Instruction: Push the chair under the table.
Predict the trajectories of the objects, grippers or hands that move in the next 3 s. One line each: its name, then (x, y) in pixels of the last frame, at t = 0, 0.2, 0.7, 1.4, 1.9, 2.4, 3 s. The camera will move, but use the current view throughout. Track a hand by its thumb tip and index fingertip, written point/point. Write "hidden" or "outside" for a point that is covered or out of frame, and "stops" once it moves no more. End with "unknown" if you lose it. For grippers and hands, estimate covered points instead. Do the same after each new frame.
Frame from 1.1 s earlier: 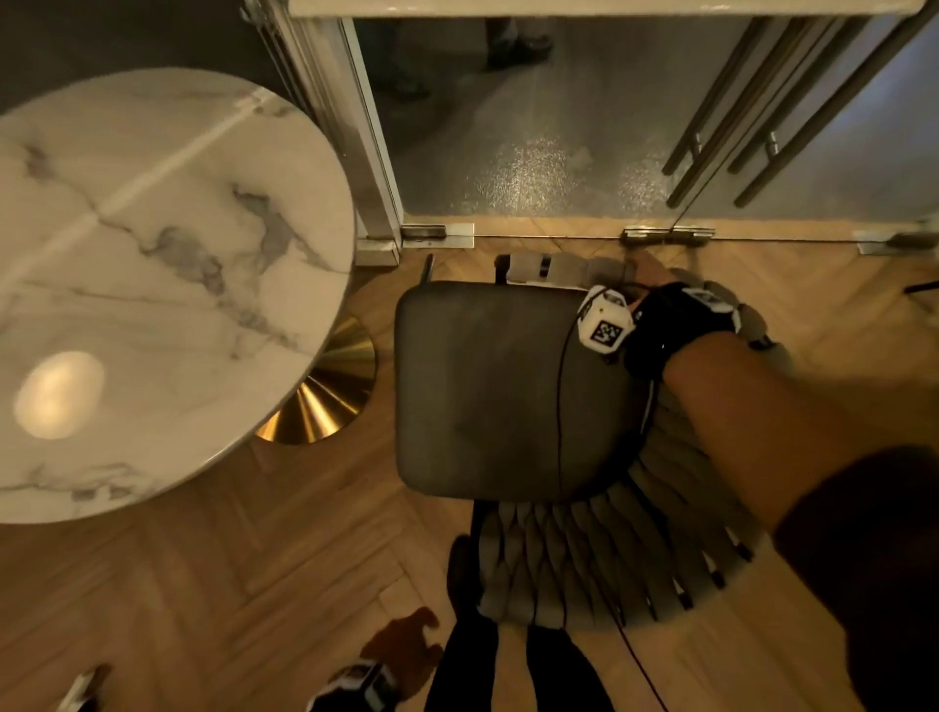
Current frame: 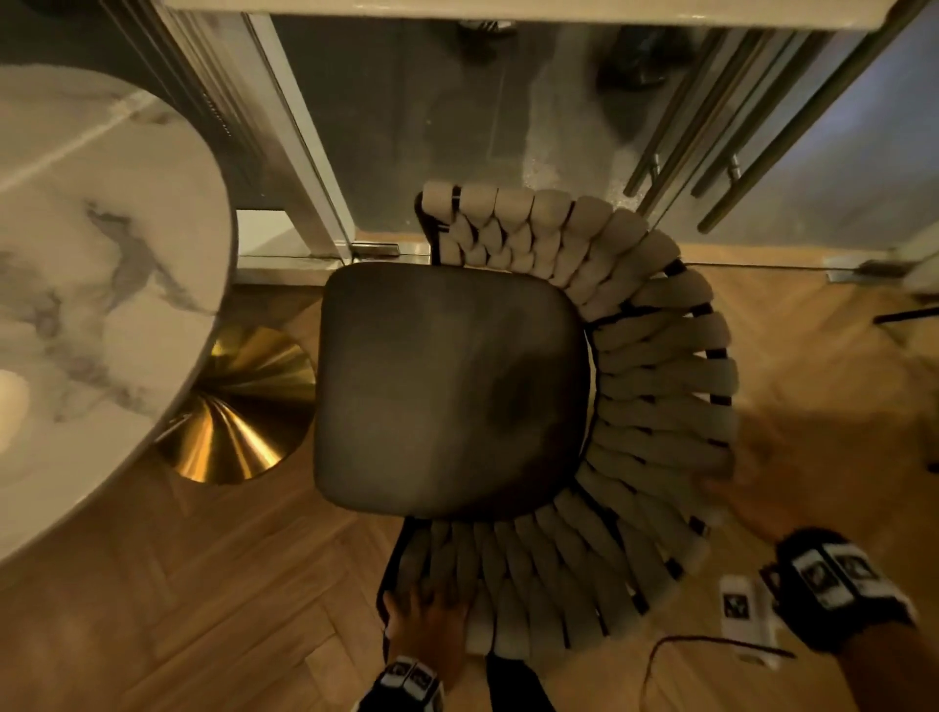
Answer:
gray chair with woven backrest: (521, 411) (520, 387) (524, 336) (520, 332) (498, 381) (449, 389) (441, 398)
left hand: (474, 623)/(481, 585) (472, 594)/(478, 548) (473, 507)/(480, 480) (462, 473)/(473, 450) (436, 555)/(446, 520) (380, 561)/(395, 529) (377, 572)/(391, 544)
right hand: (686, 471)/(705, 459) (665, 476)/(662, 473) (662, 391)/(666, 399) (627, 409)/(627, 408) (622, 477)/(617, 466) (562, 486)/(566, 474) (554, 496)/(565, 480)

